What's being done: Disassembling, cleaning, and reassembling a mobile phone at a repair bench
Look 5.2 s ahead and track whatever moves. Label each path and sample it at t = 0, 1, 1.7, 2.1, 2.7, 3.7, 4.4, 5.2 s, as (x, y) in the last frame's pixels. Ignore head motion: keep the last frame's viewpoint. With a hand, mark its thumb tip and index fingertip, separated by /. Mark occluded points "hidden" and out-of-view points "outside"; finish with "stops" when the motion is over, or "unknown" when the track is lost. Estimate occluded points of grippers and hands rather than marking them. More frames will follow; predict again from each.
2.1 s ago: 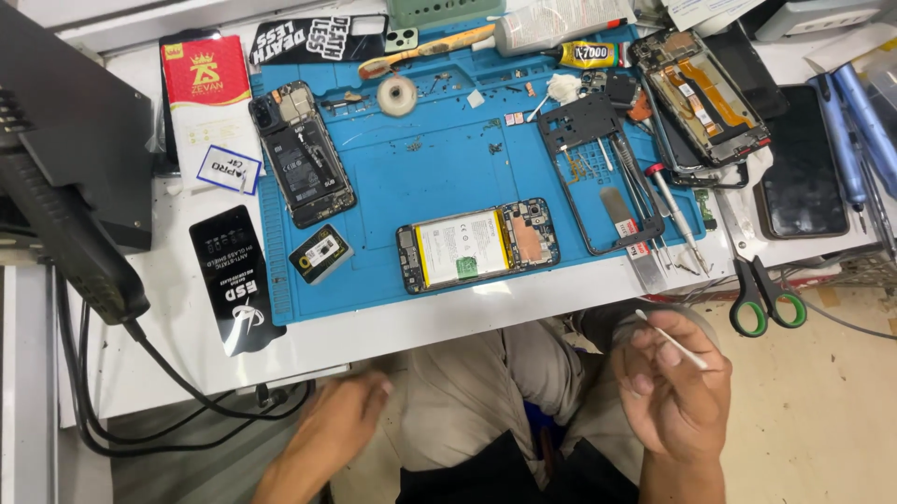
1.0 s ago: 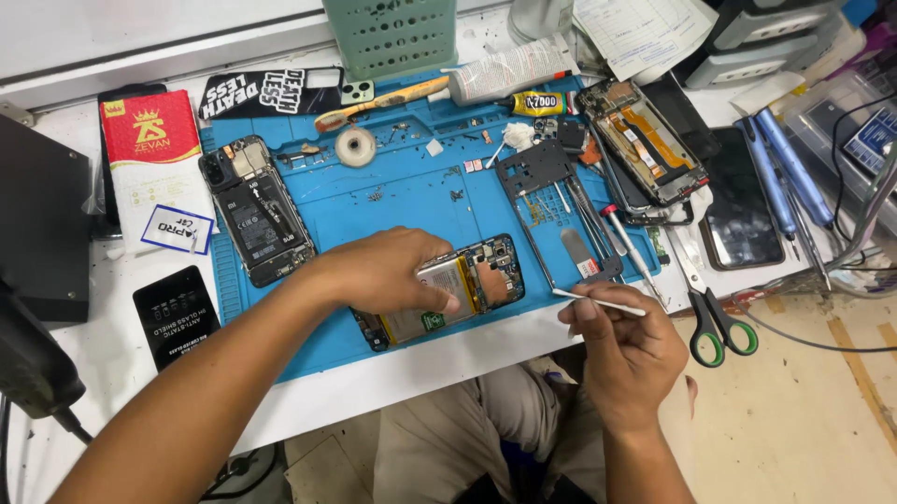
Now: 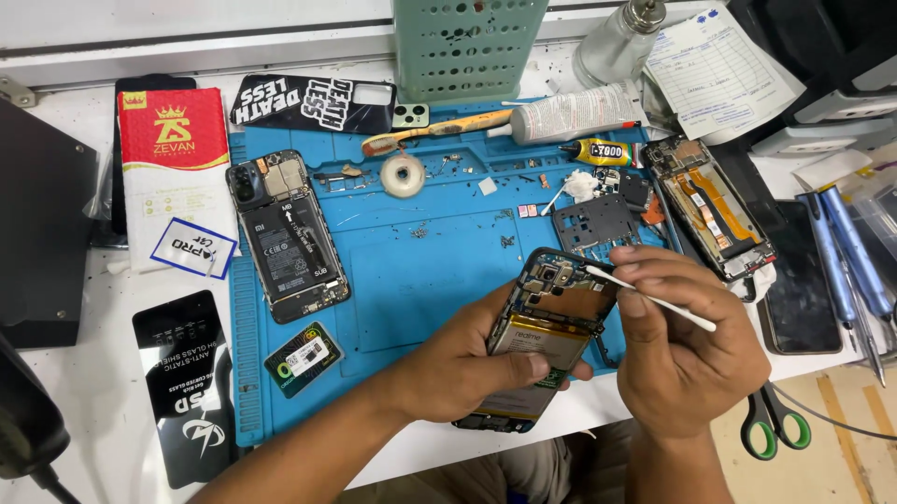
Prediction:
opened phone with white and yellow battery: (537, 340) (547, 347) (550, 335) (588, 359) (568, 404) (577, 410) (575, 406) (560, 397)
white cotton swab: (650, 298) (635, 319) (633, 331) (795, 380) (771, 400) (752, 410) hidden hidden
left hand: (546, 364)/(576, 298) (556, 367)/(575, 299) (563, 363)/(583, 294) (575, 401)/(614, 312) (644, 451)/(707, 451) (659, 459)/(725, 466) (652, 459)/(720, 454) (626, 429)/(696, 439)
right hand: (632, 288)/(648, 291) (606, 289)/(619, 305) (608, 298)/(623, 316) (752, 373)/(790, 370) (755, 407)/(769, 395) (734, 444)/(734, 406) (692, 430)/(627, 366) (681, 421)/(626, 362)

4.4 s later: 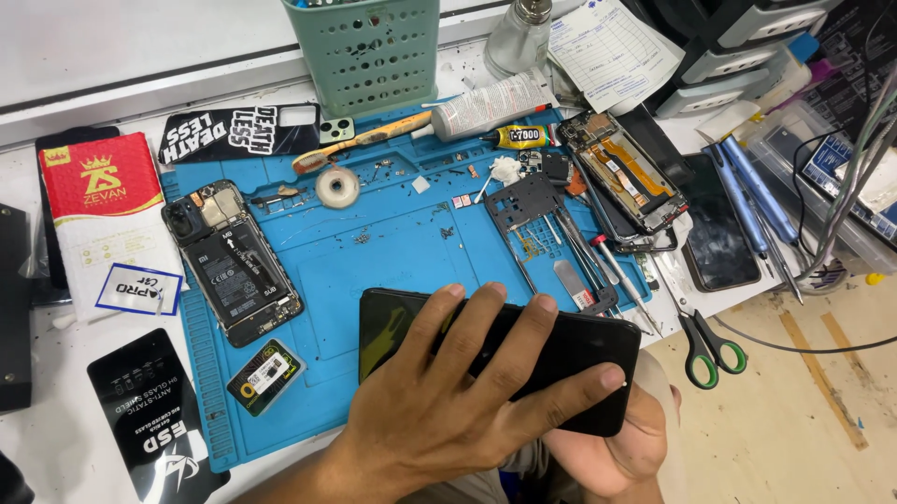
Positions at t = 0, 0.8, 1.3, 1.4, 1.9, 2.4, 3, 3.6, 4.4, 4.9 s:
opened phone with white and yellow battery: (499, 361) (489, 357) (489, 356) (490, 355) (486, 359) (490, 364) (488, 368) (430, 284) (448, 299) (446, 300)
white cotton swab: hidden hidden hidden hidden (644, 337) (631, 337) (634, 336) (631, 217) (551, 170) (552, 171)
left hand: (573, 395)/(611, 372) (552, 375)/(597, 366) (552, 374)/(593, 363) (556, 376)/(594, 365) (554, 387)/(593, 371) (561, 397)/(600, 378) (557, 403)/(600, 384) (454, 295)/(449, 225) (463, 297)/(462, 255) (462, 302)/(461, 258)
right hand: (617, 367)/(558, 323) (610, 363)/(558, 320) (618, 360)/(576, 309) (607, 363)/(553, 315) (623, 347)/(624, 329) (622, 354)/(615, 329) (624, 352)/(628, 325) (617, 238)/(639, 224) (583, 173)/(574, 167) (558, 206)/(553, 199)

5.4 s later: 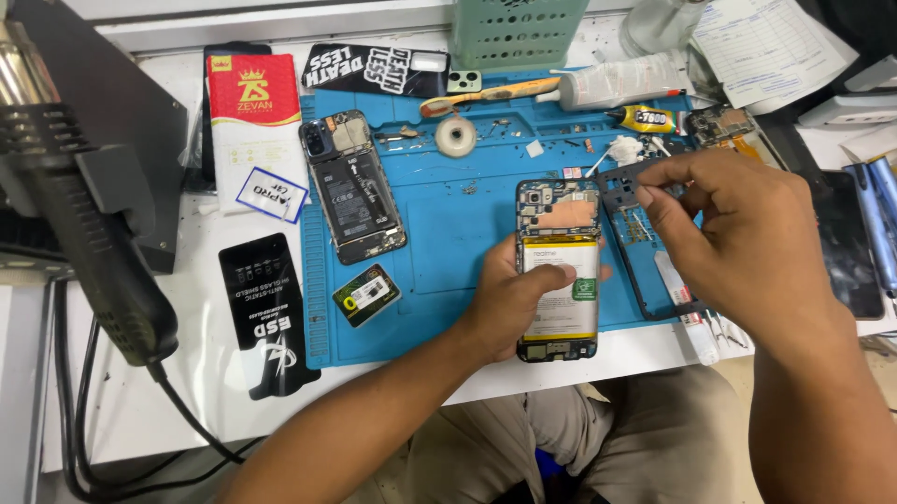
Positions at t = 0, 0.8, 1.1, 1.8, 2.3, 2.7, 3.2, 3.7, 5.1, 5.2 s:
opened phone with white and yellow battery: (558, 269) (563, 248) (555, 248) (544, 269) (538, 246) (504, 247) (507, 259) (511, 254) (531, 270) (529, 271)
tiny black phone component: hidden hidden hidden hidden hidden (586, 226) (563, 234) (581, 226) hidden hidden
left hand: (577, 272)/(581, 231) (587, 253)/(580, 237) (593, 254)/(584, 239) (565, 272)/(563, 234) (527, 245)/(535, 234) (495, 229)/(495, 213) (498, 230)/(504, 235) (521, 219)/(518, 203) (537, 238)/(551, 236) (535, 237)/(548, 234)
right hand: (646, 196)/(643, 188) (408, 293)/(395, 284) (403, 293)/(393, 283) (383, 306)/(382, 299) (460, 319)/(452, 281) (596, 242)/(585, 238) (573, 248)/(566, 243) (590, 239)/(581, 236) (525, 225)/(522, 228) (522, 223)/(517, 228)

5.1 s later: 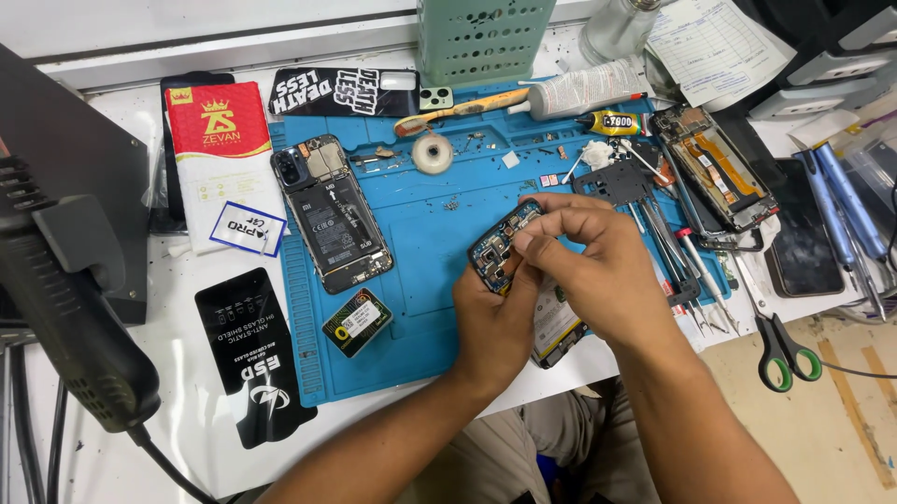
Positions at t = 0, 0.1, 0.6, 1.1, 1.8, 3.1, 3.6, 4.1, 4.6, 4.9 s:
right hand: (522, 238)/(519, 242) (519, 236)/(514, 242) (509, 239)/(507, 251) (505, 244)/(505, 257) (505, 242)/(505, 256) (504, 238)/(521, 254) (493, 244)/(517, 222) (496, 238)/(521, 227) (499, 245)/(521, 229) (502, 243)/(528, 231)

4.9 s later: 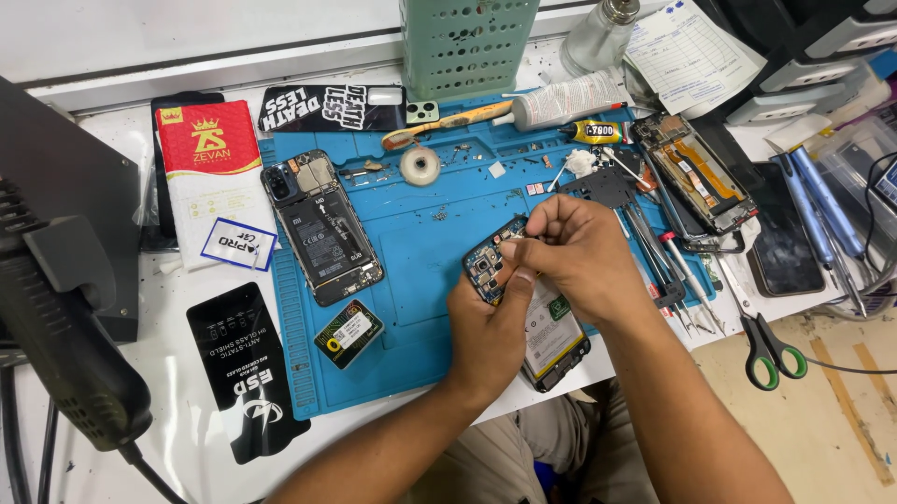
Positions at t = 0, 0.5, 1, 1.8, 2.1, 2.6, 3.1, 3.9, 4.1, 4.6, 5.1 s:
opened phone with white and yellow battery: (528, 304) (533, 316) (539, 317) (538, 319) (537, 318) (537, 321) (539, 319) stops
left hand: (530, 262)/(536, 262) (536, 271)/(542, 275) (545, 270)/(552, 276) (544, 276)/(554, 272) (543, 279)/(552, 270) (540, 287)/(550, 274) (539, 285)/(549, 273) (547, 278)/(561, 263) stops
right hand: (491, 251)/(515, 239) (501, 255)/(526, 238) (517, 257)/(544, 237) (515, 260)/(547, 237) (518, 259)/(549, 236) (511, 264)/(545, 240) (511, 270)/(550, 241) (530, 255)/(568, 242) (531, 253)/(567, 241) (535, 252)/(565, 238) (539, 254)/(567, 238)

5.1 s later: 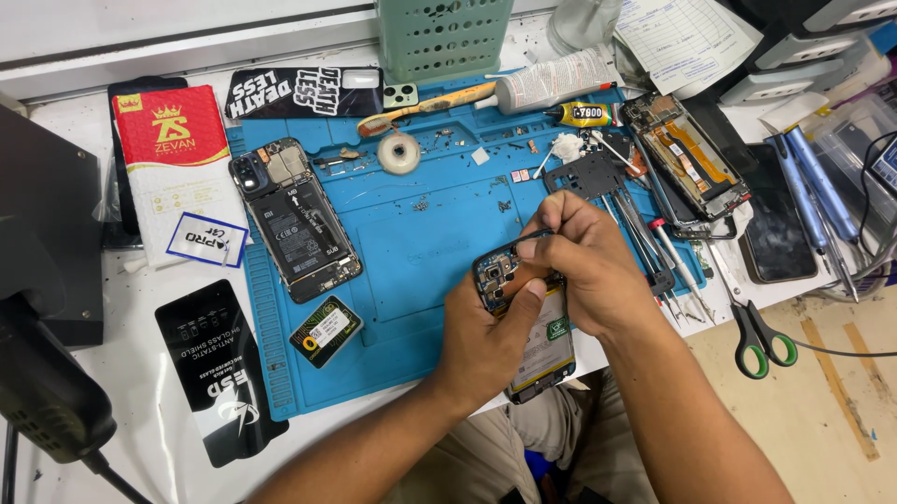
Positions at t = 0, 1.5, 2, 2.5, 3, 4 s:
left hand: (532, 275)/(548, 257) (535, 283)/(549, 273) (538, 283)/(553, 265) (534, 281)/(547, 277) stops
right hand: (522, 246)/(551, 228) (523, 253)/(549, 229) (535, 260)/(552, 231) (521, 266)/(549, 231) (523, 268)/(548, 232) (562, 287)/(564, 268)

